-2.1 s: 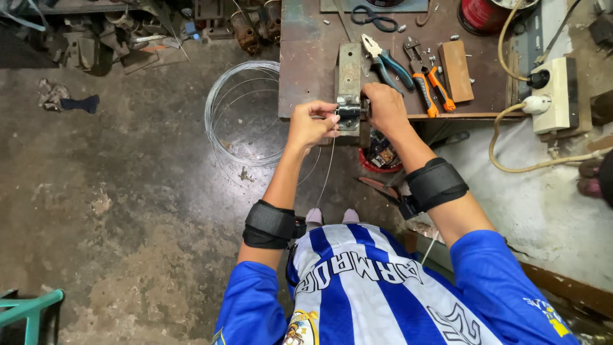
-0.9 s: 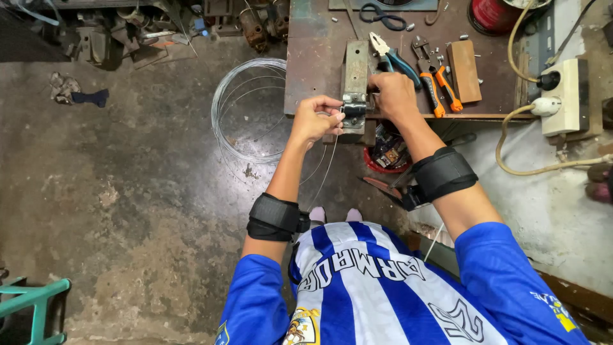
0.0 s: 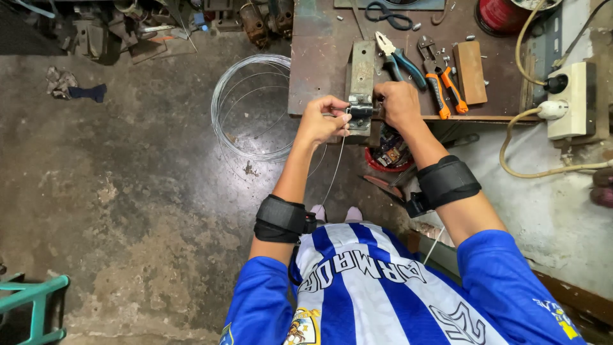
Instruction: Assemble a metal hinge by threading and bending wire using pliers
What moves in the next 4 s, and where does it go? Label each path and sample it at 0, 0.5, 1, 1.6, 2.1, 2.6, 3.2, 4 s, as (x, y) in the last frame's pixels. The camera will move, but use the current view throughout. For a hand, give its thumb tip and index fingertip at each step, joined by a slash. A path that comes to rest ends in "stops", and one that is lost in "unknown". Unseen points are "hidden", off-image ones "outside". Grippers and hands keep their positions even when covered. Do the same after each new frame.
metal hand crank: (377, 105) (375, 129) (379, 136) (385, 93) (384, 84) (384, 83) (386, 82) (385, 96)
right hand: (381, 100)/(377, 96) (375, 139)/(385, 132) (379, 159)/(389, 148) (392, 89)/(396, 78) (393, 71)/(398, 64) (390, 75)/(399, 66) (390, 78)/(400, 66) (387, 96)/(399, 86)

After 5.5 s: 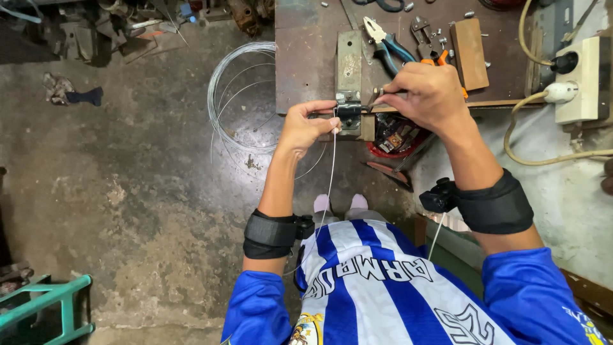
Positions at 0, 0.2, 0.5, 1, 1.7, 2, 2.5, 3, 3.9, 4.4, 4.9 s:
metal hand crank: (373, 98) (373, 95) (371, 93) (374, 103) (374, 100) (373, 100) (373, 102) (375, 85) (374, 84) (373, 111) (370, 80)
thin silver wire strand: (334, 153) (335, 154) (332, 155) (321, 152) (324, 150) (324, 150) (325, 152) stops
left hand: (335, 121)/(334, 104) (335, 125)/(334, 105) (332, 126)/(326, 106) (327, 122)/(320, 100) (326, 115)/(328, 117) (325, 113)/(327, 115) (327, 116)/(333, 115) (330, 119)/(336, 117) (330, 121)/(336, 120) stops
right hand: (379, 101)/(392, 90) (379, 95)/(391, 80) (377, 94)/(392, 79) (377, 110)/(391, 97) (378, 106)/(392, 94) (377, 106)/(392, 94) (379, 110)/(391, 100) (377, 85)/(396, 72) (376, 77)/(391, 61) (380, 122)/(386, 108) (371, 83)/(380, 58)

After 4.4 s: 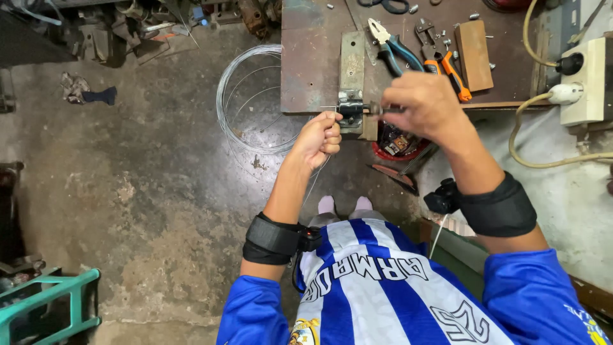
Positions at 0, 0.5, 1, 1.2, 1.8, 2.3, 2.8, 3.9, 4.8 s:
metal hand crank: (374, 109) (372, 79) (371, 78) (371, 77) (375, 82) (374, 105) (372, 84) (374, 91) (375, 84)
right hand: (381, 121)/(386, 106) (373, 83)/(382, 58) (372, 79)/(382, 56) (374, 77)/(382, 54) (380, 79)/(390, 57) (376, 114)/(395, 99) (372, 87)/(395, 68) (373, 96)/(403, 76) (377, 86)/(400, 70)

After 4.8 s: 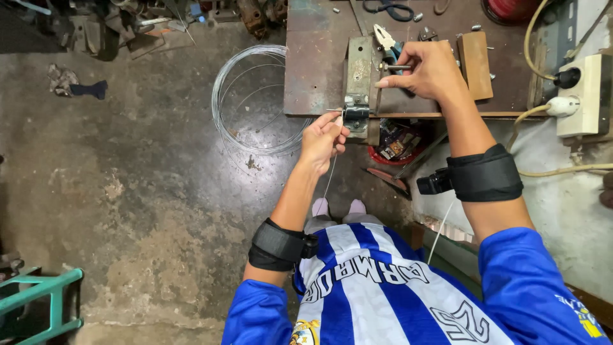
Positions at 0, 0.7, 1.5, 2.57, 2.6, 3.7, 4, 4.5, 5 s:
metal hand crank: (379, 82) (377, 88) (377, 95) (366, 150) (366, 149) (364, 148) (369, 139) (368, 129) (370, 149)
thin silver wire strand: (335, 156) (330, 155) (328, 154) (322, 145) (322, 145) (325, 148) stops
left hand: (342, 122)/(343, 113) (340, 120)/(343, 112) (339, 120)/(342, 114) (332, 127)/(332, 121) (331, 127)/(331, 121) (332, 133)/(332, 127) stops
right hand: (382, 84)/(405, 70) (377, 86)/(392, 71) (376, 92)/(390, 81) (379, 170)/(382, 162) (380, 172)/(383, 166) (374, 161)/(372, 157) (393, 159)/(382, 148) (377, 125)/(374, 117) (394, 171)/(384, 162)

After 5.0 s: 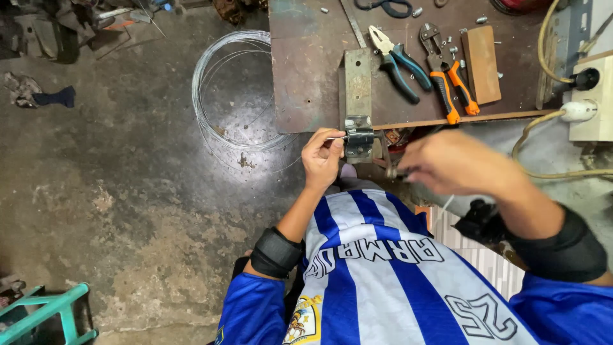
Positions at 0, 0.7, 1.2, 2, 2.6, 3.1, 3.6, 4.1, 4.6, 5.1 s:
metal hand crank: (387, 161) (379, 139) (391, 137) (387, 160) (377, 140) (387, 113) (377, 142) (389, 134) (379, 132) (390, 113)
right hand: (416, 186)/(403, 176) (390, 148)/(385, 139) (421, 150)/(409, 138) (415, 185)/(398, 172) (392, 159)/(386, 148) (418, 105)/(403, 92) (387, 156)/(382, 146) (424, 146)/(407, 133) (389, 152)/(384, 143) (419, 110)/(406, 96)

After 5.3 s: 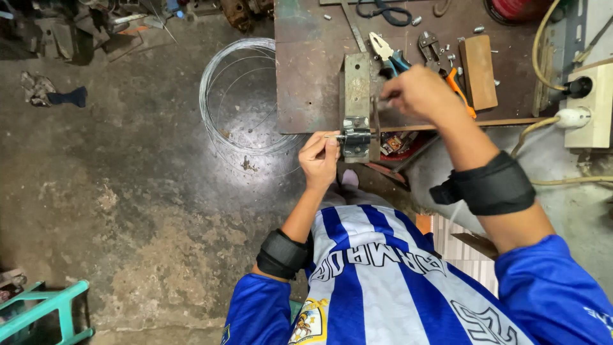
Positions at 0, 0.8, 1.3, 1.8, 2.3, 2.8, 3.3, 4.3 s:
metal hand crank: (376, 113) (377, 159) (405, 135) (381, 120) (386, 145) (371, 112) (380, 100) (382, 114)
thin silver wire strand: (332, 158) (334, 160) (348, 177) (332, 161) (328, 157) (327, 158) (332, 161) (333, 169)
left hand: (333, 137)/(339, 134) (334, 138)/(332, 123) (350, 145)/(351, 129) (337, 138)/(341, 128) (333, 135)/(337, 124) (331, 134)/(334, 124) (334, 130)/(333, 128) (337, 129)/(336, 131)
right hand: (392, 107)/(384, 97) (395, 182)/(385, 171) (437, 143)/(425, 129) (397, 128)/(387, 116) (414, 161)/(401, 151) (389, 109)/(381, 102) (396, 90)/(396, 80) (379, 114)/(375, 94)

